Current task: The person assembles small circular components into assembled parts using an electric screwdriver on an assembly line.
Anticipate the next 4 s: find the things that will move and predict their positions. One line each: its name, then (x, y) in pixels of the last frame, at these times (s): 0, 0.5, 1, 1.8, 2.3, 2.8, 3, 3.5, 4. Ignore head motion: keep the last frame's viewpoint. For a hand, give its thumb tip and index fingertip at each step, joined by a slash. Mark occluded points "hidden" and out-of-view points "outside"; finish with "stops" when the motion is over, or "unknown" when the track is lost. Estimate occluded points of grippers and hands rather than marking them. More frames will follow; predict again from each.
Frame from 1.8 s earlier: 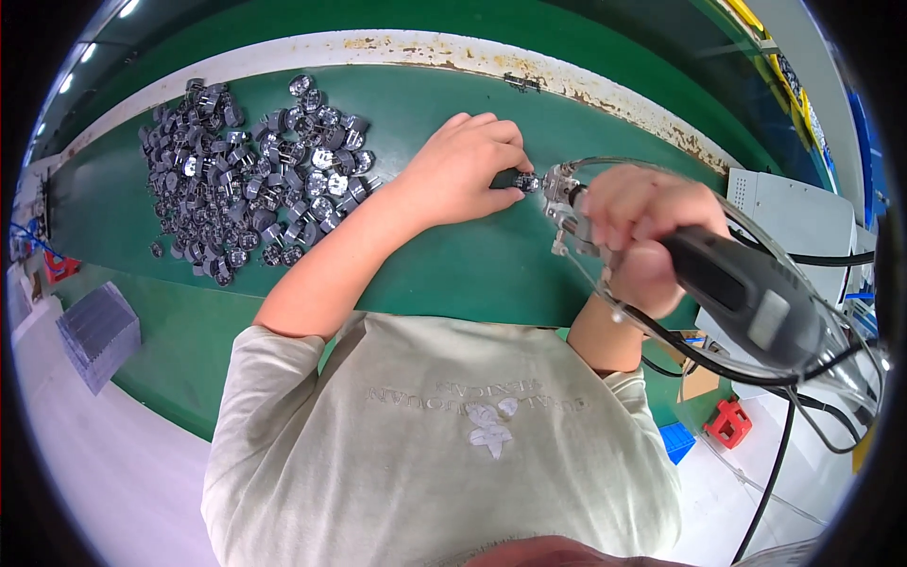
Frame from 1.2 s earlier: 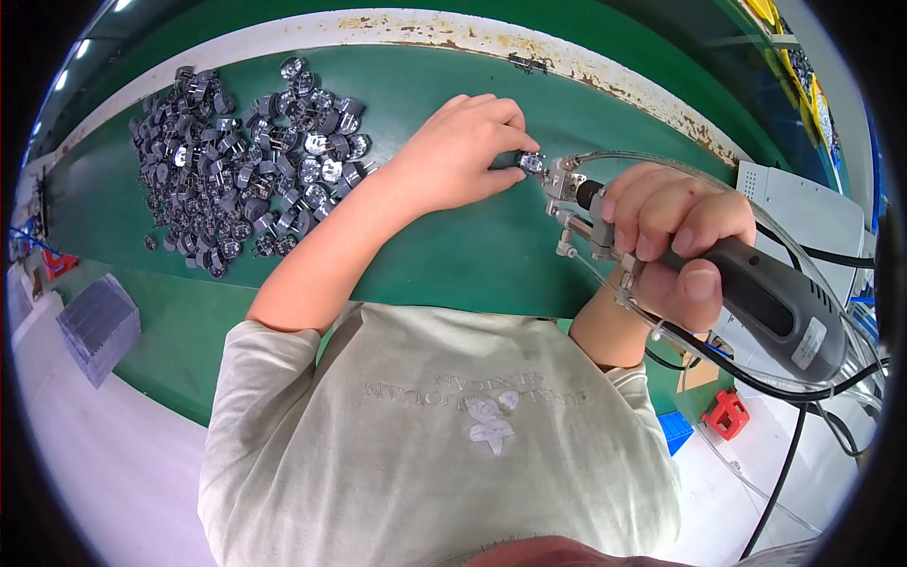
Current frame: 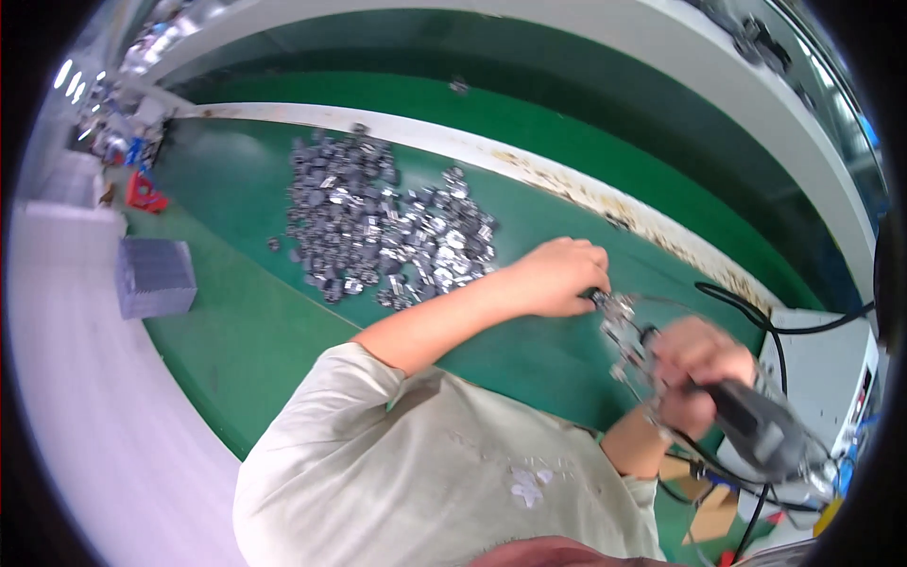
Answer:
grey electric screwdriver: (737, 408) (715, 381) (739, 382) (742, 377) (740, 380) (737, 376) (734, 371) (727, 371) (717, 357)
small round dark plug component: (599, 298) (621, 149) (426, 84) stops
small round dark plug component: hidden (554, 313) (602, 286) (609, 283) (610, 283) (597, 289) stops
left hand: (586, 306)/(600, 294) (617, 163)/(616, 125) (580, 295)/(595, 272) (589, 290)/(599, 273) (588, 284)/(599, 264) (579, 302)/(595, 273) (579, 304)/(590, 282) stops
right hand: (685, 418)/(698, 375) (672, 375)/(683, 345) (700, 380)/(706, 339) (708, 400)/(707, 349) (700, 408)/(709, 349) (709, 385)/(708, 347) (706, 384)/(702, 345) (699, 381)/(701, 346) (684, 359)/(686, 333)

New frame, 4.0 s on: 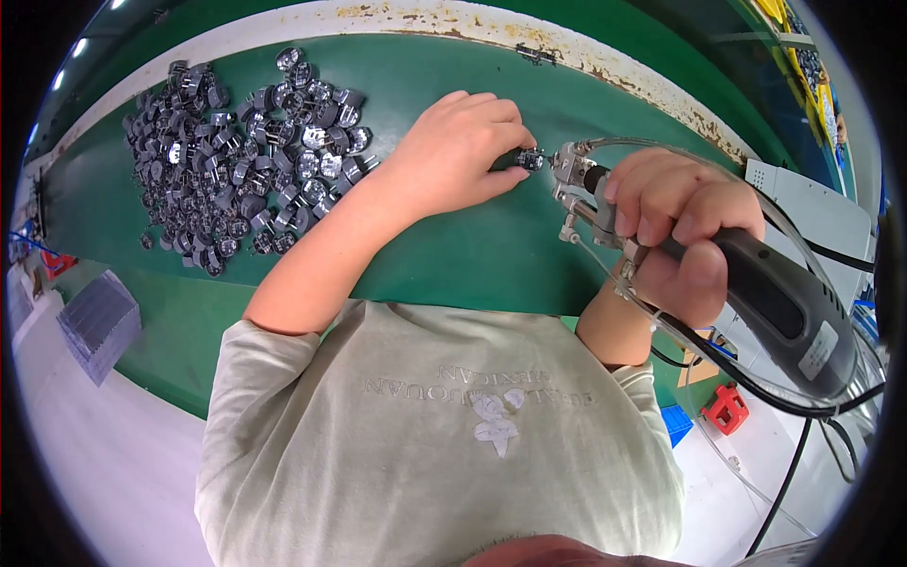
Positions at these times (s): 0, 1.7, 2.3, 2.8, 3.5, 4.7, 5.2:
grey electric screwdriver: (748, 278) (742, 269) (763, 338) (757, 294) (767, 297) (790, 300) (772, 287)
small round dark plug component: (529, 159) (509, 160) outside outside stops
handful of round plug components: hidden hidden hidden (340, 144) (473, 145) (425, 102) (425, 102)
left hand: (516, 171)/(523, 146) (514, 166)/(522, 142) outside (406, 123)/(368, 53) (485, 162)/(495, 108) (512, 131)/(546, 106) (527, 163)/(535, 137)
right hand: (699, 280)/(691, 224) (669, 261)/(661, 224) (710, 390)/(725, 275) (715, 335)/(719, 233) (719, 319)/(725, 235) (735, 294)/(765, 231) (734, 281)/(732, 244)

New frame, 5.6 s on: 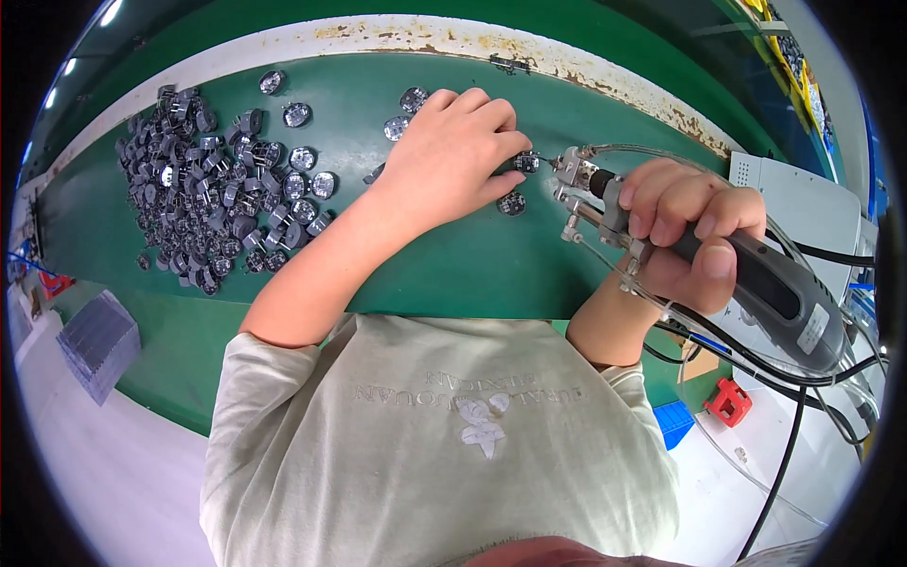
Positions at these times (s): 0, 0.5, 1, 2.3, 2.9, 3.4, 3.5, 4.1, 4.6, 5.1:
grey electric screwdriver: (748, 275) (746, 276) (741, 218) (729, 273) (747, 345) (749, 302) (762, 303) (754, 302) (742, 280) (730, 265)
small round dark plug component: (526, 162) (521, 162) (518, 166) (506, 163) (528, 179) outside outside stops
small round dark plug component: (512, 204) (512, 204) (512, 204) (512, 204) (512, 204) (512, 204) (512, 204) (514, 169) stops
left hand: (511, 175)/(517, 148) (510, 175)/(518, 150) (512, 172)/(520, 148) (505, 174)/(518, 149) (498, 168)/(509, 149) (500, 18)/outside (498, 136)/(529, 80) (497, 181)/(508, 156) stops
right hand: (705, 267)/(710, 227) (702, 272)/(708, 227) (670, 167)/(683, 177) (683, 295)/(687, 236) (670, 368)/(699, 284) (696, 312)/(710, 242) (707, 322)/(719, 245) (713, 328)/(708, 257) (688, 301)/(693, 232) (624, 224)/(649, 208)

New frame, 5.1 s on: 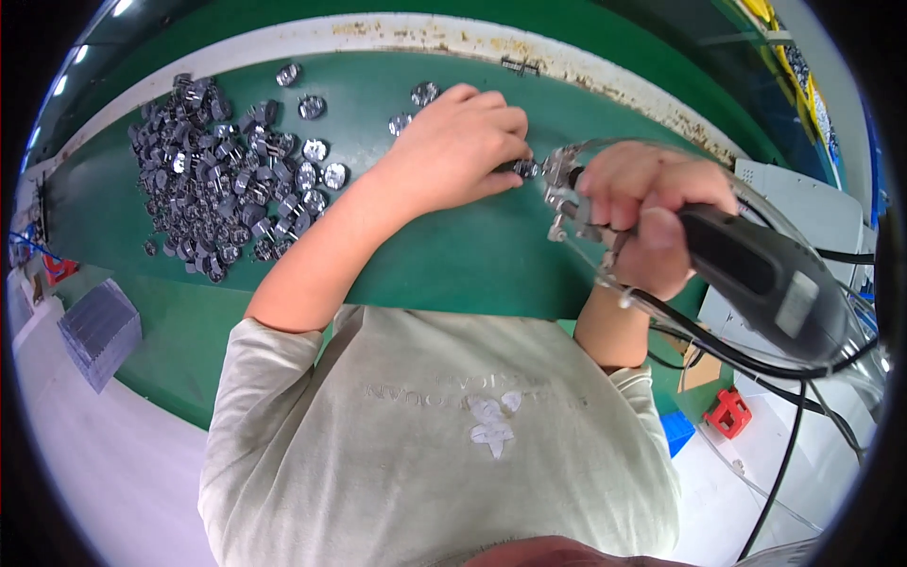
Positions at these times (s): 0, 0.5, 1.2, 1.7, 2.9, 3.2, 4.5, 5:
grey electric screwdriver: (730, 255) (745, 300) (727, 283) (719, 280) (749, 293) (747, 301) (728, 277) (721, 278)
small round dark plug component: (526, 169) (520, 167) (519, 169) hidden outside outside hidden hidden
small round dark plug component: (474, 166) (474, 166) (474, 166) (474, 166) (474, 166) (481, 169) hidden (519, 170)
right hand: (628, 215)/(652, 201) (709, 338)/(712, 266) (658, 297)/(677, 242) (654, 292)/(671, 240) (699, 313)/(704, 237) (693, 294)/(702, 253) (677, 273)/(672, 230) (615, 261)/(649, 213)

